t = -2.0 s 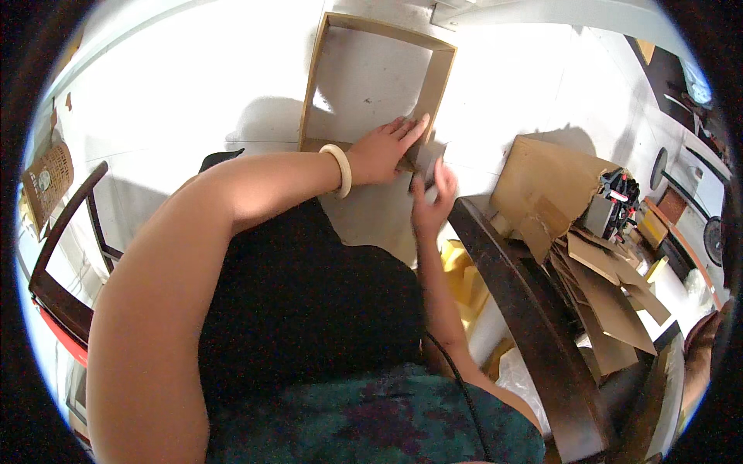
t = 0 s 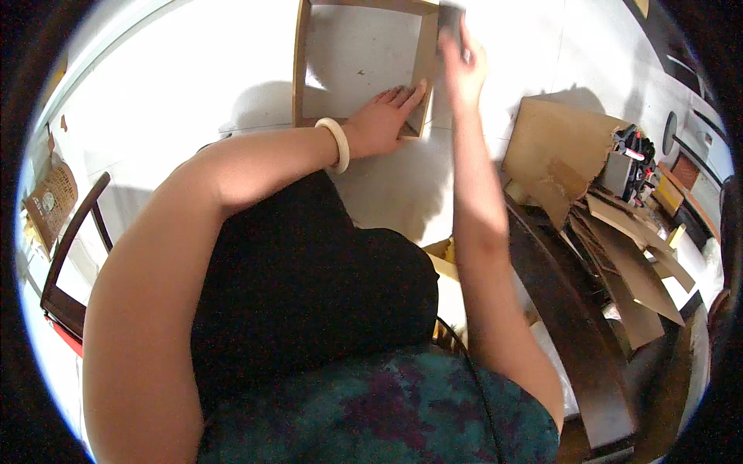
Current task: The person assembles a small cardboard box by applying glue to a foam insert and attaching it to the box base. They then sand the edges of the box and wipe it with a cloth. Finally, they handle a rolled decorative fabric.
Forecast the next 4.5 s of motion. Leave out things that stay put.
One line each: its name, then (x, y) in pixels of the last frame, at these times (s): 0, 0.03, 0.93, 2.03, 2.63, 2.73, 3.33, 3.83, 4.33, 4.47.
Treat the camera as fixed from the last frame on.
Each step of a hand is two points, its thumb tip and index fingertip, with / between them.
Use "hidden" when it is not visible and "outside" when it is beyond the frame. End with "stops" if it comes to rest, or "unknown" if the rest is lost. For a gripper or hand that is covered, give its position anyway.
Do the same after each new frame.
rectangular cardboard box frame: (365, 64) (368, 64) (363, 60) (362, 73) (343, 59) stops
gray sanding block: (452, 29) (457, 22) (449, 14) (451, 69) (437, 41) (420, 123) (431, 73) (442, 37) (440, 8) (428, 99)
left hand: (407, 133)/(423, 79) (407, 135)/(422, 81) (403, 138)/(422, 84) (400, 138)/(427, 92) (388, 124)/(411, 69) (385, 125)/(406, 68) (389, 124)/(415, 71) stops
right hand: (439, 40)/(456, 19) (439, 40)/(456, 19) (439, 41)/(457, 22) (441, 86)/(458, 66) (422, 61)/(440, 45) (413, 114)/(430, 95) (423, 91)/(440, 69) (427, 60)/(443, 39) (431, 36)/(444, 19) (424, 111)/(437, 92)

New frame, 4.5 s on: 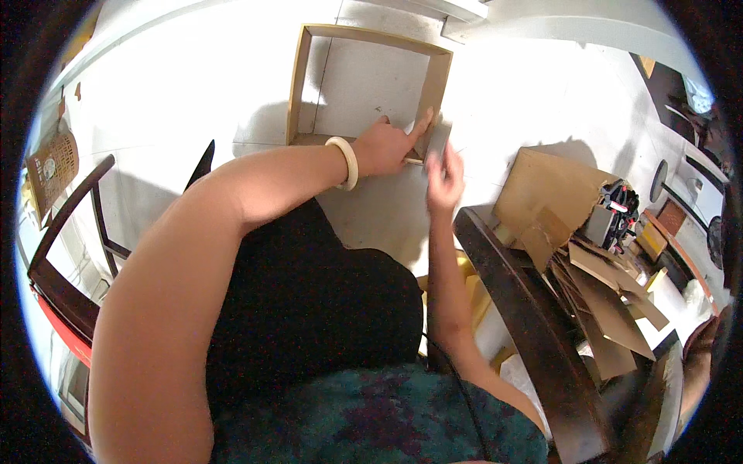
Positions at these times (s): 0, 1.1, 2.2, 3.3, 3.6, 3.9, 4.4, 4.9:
rectangular cardboard box frame: (367, 92) (367, 92) (365, 94) (400, 106) (392, 92) (397, 91) (397, 94) (388, 92)
gray sanding block: (438, 143) (449, 103) (434, 151) (456, 148) (438, 177) (481, 63) (472, 93) (450, 138)
left hand: (401, 157)/(429, 113) (402, 159)/(425, 118) (400, 155)/(421, 117) (415, 175)/(437, 129) (407, 168)/(436, 123) (411, 165)/(443, 127) (408, 169)/(442, 131) (406, 160)/(439, 124)
right hand: (432, 154)/(447, 137) (439, 120)/(457, 100) (432, 149)/(447, 132) (449, 161)/(467, 148) (432, 180)/(451, 165) (469, 83)/(484, 71) (465, 108)/(480, 95) (444, 145)/(462, 130)

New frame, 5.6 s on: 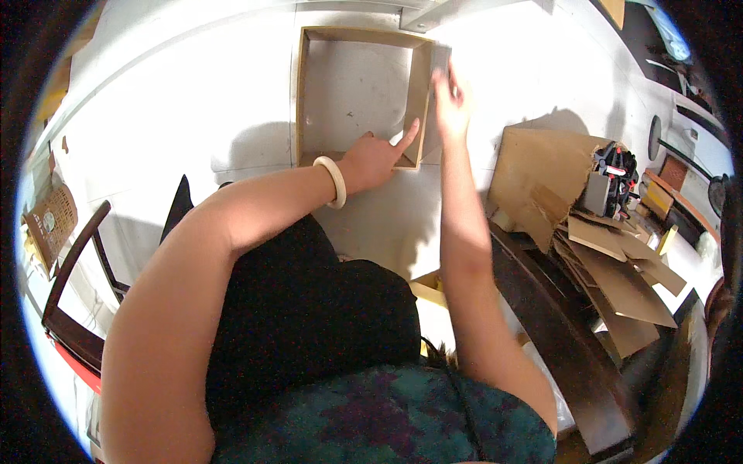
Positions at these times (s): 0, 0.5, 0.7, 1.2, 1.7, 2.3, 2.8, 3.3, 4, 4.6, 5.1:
gray sanding block: (440, 68) (440, 53) (418, 177) (421, 166) (426, 131) (445, 47) (438, 63) (431, 109) (426, 121) (443, 180) (443, 106)
left hand: (386, 167)/(413, 123) (389, 161)/(415, 118) (382, 165)/(406, 121) (384, 168)/(409, 121) (383, 166)/(412, 122) (387, 165)/(416, 122) (388, 168)/(414, 124) (387, 166)/(412, 121) (385, 170)/(411, 122) (434, 133)/(410, 88) (390, 169)/(414, 126)
right hand: (426, 95)/(439, 76) (433, 60)/(444, 49) (414, 176)/(428, 157) (417, 169)/(428, 150) (420, 141)/(434, 122) (436, 71)/(447, 57) (430, 81)/(444, 64) (423, 119)/(433, 102) (420, 135)/(436, 115) (438, 192)/(453, 178) (435, 117)/(455, 104)

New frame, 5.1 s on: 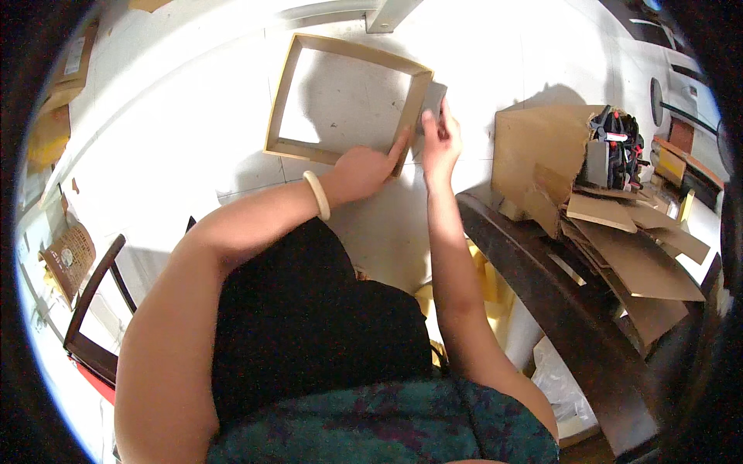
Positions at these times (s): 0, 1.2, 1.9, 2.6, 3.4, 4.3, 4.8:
gray sanding block: (432, 104) (420, 159) (443, 71) (417, 173) (417, 180) (418, 183) (424, 157)
left hand: (386, 174)/(404, 128) (392, 169)/(411, 122) (393, 168)/(410, 123) (394, 167)/(407, 122) stops
right hand: (425, 116)/(444, 100) (419, 159)/(435, 141) (429, 100)/(445, 83) (414, 173)/(430, 153) (412, 177)/(429, 158) (414, 180)/(428, 161) (417, 165)/(432, 147)

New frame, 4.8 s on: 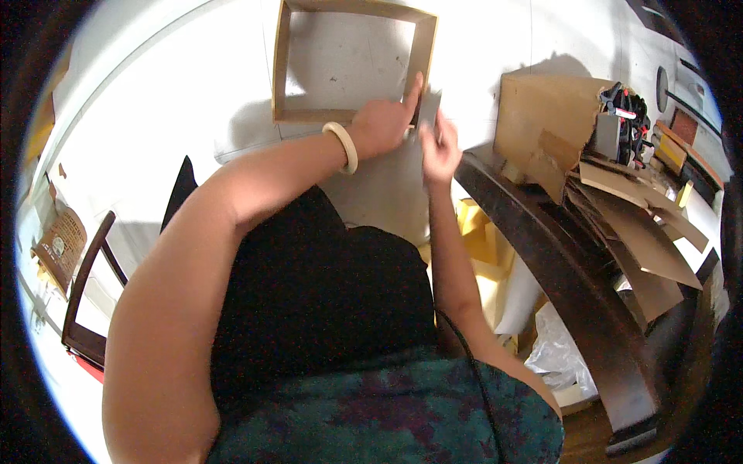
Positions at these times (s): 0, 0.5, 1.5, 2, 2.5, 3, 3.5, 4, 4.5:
gray sanding block: (428, 114) (440, 169) (417, 125) (418, 128) (426, 93) (452, 164) (439, 65) (418, 110) (431, 80)
left hand: (403, 122)/(415, 76) (418, 117)/(412, 64) (391, 130)/(412, 81) (394, 128)/(411, 78) (395, 130)/(411, 77) (426, 111)/(405, 57) (379, 134)/(399, 86) (386, 120)/(406, 76) (386, 120)/(408, 76)
right hand: (421, 122)/(438, 104) (433, 175)/(449, 159) (416, 125)/(434, 107) (414, 115)/(435, 98) (417, 99)/(438, 82) (444, 169)/(461, 156) (432, 74)/(449, 63) (415, 109)/(435, 90) (423, 82)/(443, 63)

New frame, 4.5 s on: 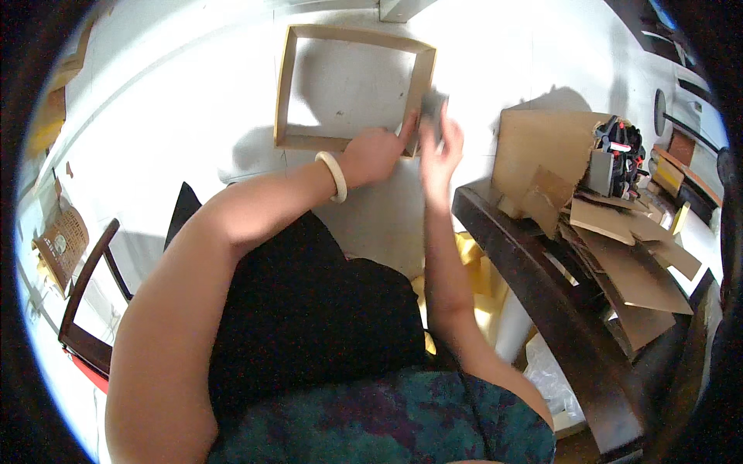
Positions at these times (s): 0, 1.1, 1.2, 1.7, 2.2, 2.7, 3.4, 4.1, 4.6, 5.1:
gray sanding block: (433, 115) (440, 180) (434, 180) (440, 164) (444, 173) (449, 187) stops
left hand: (388, 154)/(411, 112) (378, 154)/(392, 125) (356, 152)/(364, 134) (371, 142)/(380, 127) (320, 110)/(327, 92) (248, 97)/(251, 77) (329, 84)/(354, 64) unknown
right hand: (425, 118)/(445, 100) (431, 193)/(446, 179) (424, 193)/(441, 182) (441, 166)/(450, 157) (409, 161)/(412, 169) (384, 221)/(387, 222) (415, 268)/(430, 259) unknown

